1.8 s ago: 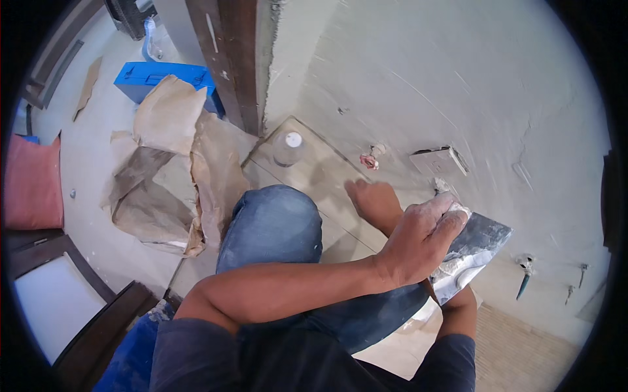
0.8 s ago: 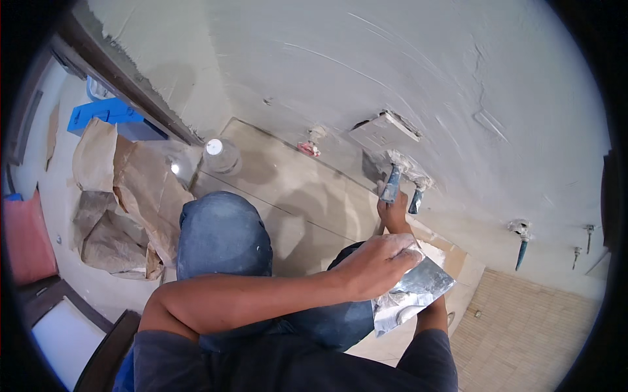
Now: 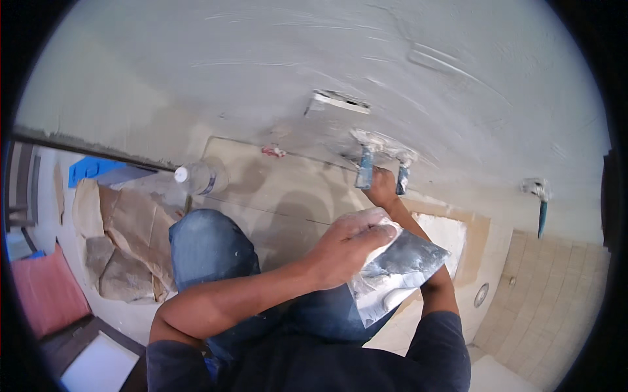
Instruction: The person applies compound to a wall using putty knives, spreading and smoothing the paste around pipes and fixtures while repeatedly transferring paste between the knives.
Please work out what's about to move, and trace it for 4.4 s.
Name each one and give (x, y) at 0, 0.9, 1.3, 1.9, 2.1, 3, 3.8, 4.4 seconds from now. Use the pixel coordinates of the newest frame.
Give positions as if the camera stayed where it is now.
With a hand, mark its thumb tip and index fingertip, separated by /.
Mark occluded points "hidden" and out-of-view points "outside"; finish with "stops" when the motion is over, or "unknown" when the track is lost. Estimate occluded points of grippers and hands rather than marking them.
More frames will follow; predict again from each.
wide metal putty knife: (394, 267) (347, 225) (360, 206) (342, 208) (340, 213) (269, 118) (262, 155) (300, 176)
smaller metal putty knife: (353, 165) (392, 191) (434, 219) (409, 238) (395, 242) (444, 228) (508, 196) (484, 175)
left hand: (392, 234)/(391, 241) (341, 175)/(338, 170) (352, 174)/(360, 174) (330, 163)/(329, 154) (326, 169)/(327, 159) (243, 92)/(260, 85) (236, 118)/(256, 114) (287, 138)/(287, 129)
right hand: (363, 171)/(363, 167) (404, 203)/(406, 193) (435, 229)/(433, 214) (420, 259)/(408, 246) (412, 262)/(389, 252) (446, 237)/(440, 226) (500, 205)/(517, 197) (468, 191)/(498, 177)

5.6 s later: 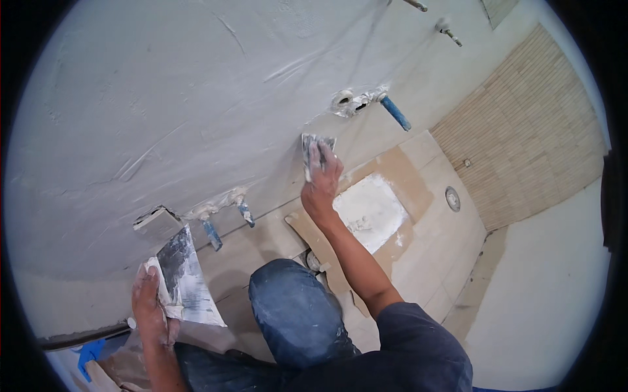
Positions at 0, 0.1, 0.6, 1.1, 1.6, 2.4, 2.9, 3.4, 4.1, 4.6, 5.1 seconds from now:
wide metal putty knife: (182, 280) (185, 279) (189, 281) (206, 248) (180, 271) (159, 263) (171, 268) (177, 268) (176, 269) (179, 269) (184, 270)
smaller metal putty knife: (316, 151) (332, 154) (291, 170) (238, 268) (229, 243) (345, 159) (341, 142) (314, 150) (322, 140) (344, 136) (317, 145)
left hand: (150, 268)/(153, 256) (154, 268)/(157, 256) (156, 270)/(158, 259) (173, 259)/(177, 244) (150, 263)/(150, 249) (130, 264)/(132, 251) (141, 266)/(144, 252) (144, 268)/(146, 251) (144, 269)/(145, 252) (146, 267)/(149, 251) (150, 265)/(154, 252)
right hand: (320, 168)/(318, 140) (330, 172)/(329, 143) (301, 190)/(292, 163) (257, 291)/(249, 278) (268, 250)/(223, 257) (345, 172)/(349, 157) (334, 153)/(348, 125) (310, 175)/(325, 145) (314, 156)/(333, 125) (334, 158)/(352, 129) (309, 165)/(328, 137)

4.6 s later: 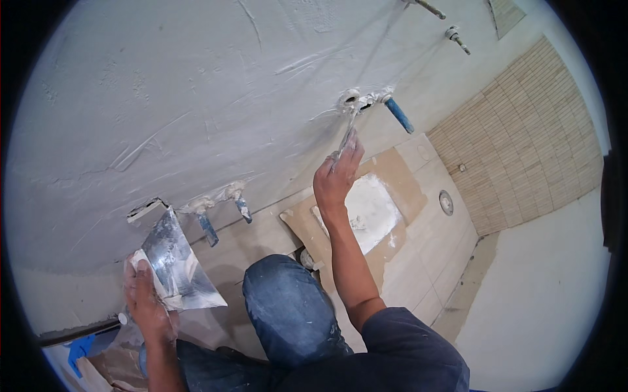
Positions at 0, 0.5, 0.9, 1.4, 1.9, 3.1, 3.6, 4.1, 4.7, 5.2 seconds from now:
wide metal putty knife: (174, 265) (179, 266) (177, 268) (178, 268) (179, 268) (178, 269) (185, 271) (183, 270) stops
smaller metal putty knife: (346, 135) (318, 143) (339, 137) (302, 143) (334, 143) (356, 145) (287, 162) (317, 138) (313, 125) (330, 162)
right hand: (335, 156)/(355, 129) (309, 163)/(329, 135) (332, 157)/(348, 131) (296, 160)/(320, 129) (324, 152)/(340, 135) (348, 153)/(362, 140) (293, 180)/(302, 154) (309, 149)/(327, 126) (302, 132)/(326, 107) (336, 156)/(337, 153)

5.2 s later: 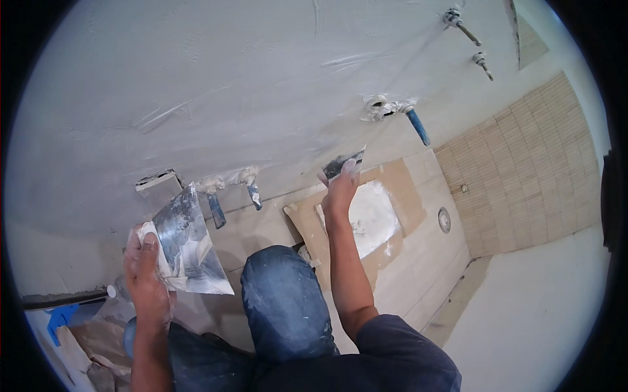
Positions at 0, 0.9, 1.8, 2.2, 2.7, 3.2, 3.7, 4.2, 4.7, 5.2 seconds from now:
wide metal putty knife: (185, 245) (190, 248) (192, 249) (190, 250) (195, 246) (194, 247) (191, 247) (193, 247) (196, 248) (199, 249)
smaller metal putty knife: (344, 163) (310, 136) (362, 121) (329, 162) (301, 164) (319, 151) (356, 147) (343, 170) (305, 147) (299, 164)
left hand: (148, 234)/(156, 218) (150, 237)/(158, 222) (153, 238)/(157, 223) (152, 237)/(158, 221) (158, 233)/(165, 219) (157, 233)/(164, 219) (154, 234)/(162, 221) (156, 234)/(162, 220) (160, 233)/(164, 220) (160, 238)/(164, 225)
right hand: (351, 157)/(351, 154) (320, 152)/(337, 127) (347, 131)/(365, 112) (322, 168)/(334, 151) (305, 174)/(321, 158) (324, 147)/(328, 145) (345, 155)/(361, 135) (346, 166)/(351, 163) (303, 161)/(323, 141) (300, 174)/(312, 154)

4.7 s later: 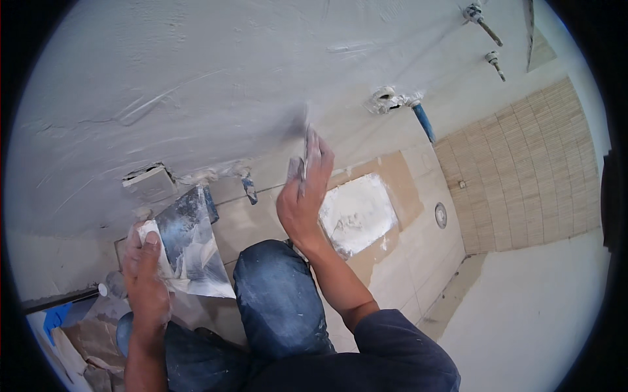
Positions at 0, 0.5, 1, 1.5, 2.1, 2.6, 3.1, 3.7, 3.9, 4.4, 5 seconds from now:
wide metal putty knife: (187, 247) (190, 248) (193, 247) (192, 230) (171, 240) (161, 229) (161, 226) (207, 259) (196, 249) (144, 241) hidden
smaller metal putty knife: (305, 139) (297, 155) (322, 157) (285, 202) (204, 200) (183, 250) (239, 219) (268, 194) (251, 254) (207, 239) (264, 231)
left hand: (148, 233)/(153, 217) (149, 237)/(154, 222) (157, 232)/(160, 214) (153, 230)/(159, 217) (131, 222)/(142, 209) (132, 220)/(141, 206) (119, 228)/(125, 215) (162, 231)/(176, 214) (146, 228)/(165, 214) (111, 241)/(118, 225) unknown
right hand: (302, 154)/(325, 133) (297, 166)/(311, 146) (331, 147)/(327, 144) (279, 225)/(272, 213) (258, 212)/(194, 214) (232, 256)/(180, 274) (253, 233)/(227, 212) (276, 186)/(260, 173) (253, 227)/(239, 213) (241, 258)/(201, 252) (299, 238)/(271, 213)

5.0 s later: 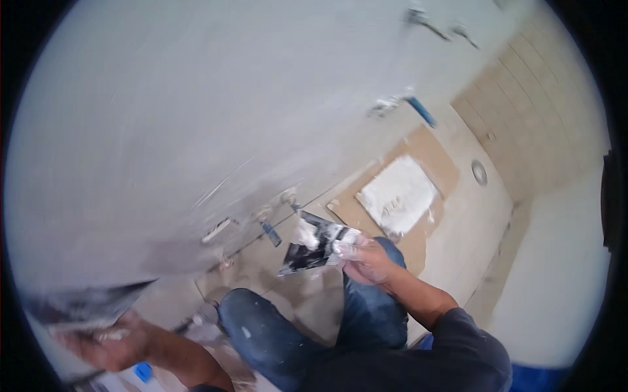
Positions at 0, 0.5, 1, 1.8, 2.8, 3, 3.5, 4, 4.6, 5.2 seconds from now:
wide metal putty knife: (93, 306) (61, 265) (71, 242) (78, 252) (76, 255) (77, 255) (79, 257) (79, 262) (80, 266) (82, 266)
smaller metal putty knife: (316, 245) (364, 187) (340, 195) (330, 166) (334, 176) (338, 157) (363, 148) (343, 125) (374, 115) (363, 129)
left hand: (86, 293)/(64, 312) (51, 246)/(44, 264) (57, 232)/(47, 249) (59, 248)/(56, 246) (59, 248)/(56, 247) (57, 269)/(62, 248) (59, 288)/(57, 250) (58, 265)/(61, 262) (57, 281)/(62, 266) (61, 290)/(63, 267)
right hand: (340, 243)/(317, 231) (371, 193)/(370, 184) (345, 194)/(344, 191) (329, 165)/(328, 163) (336, 174)/(336, 170) (336, 157)/(334, 153) (358, 171)/(372, 140) (333, 155)/(350, 124) (368, 126)/(370, 122) (357, 137)/(365, 127)

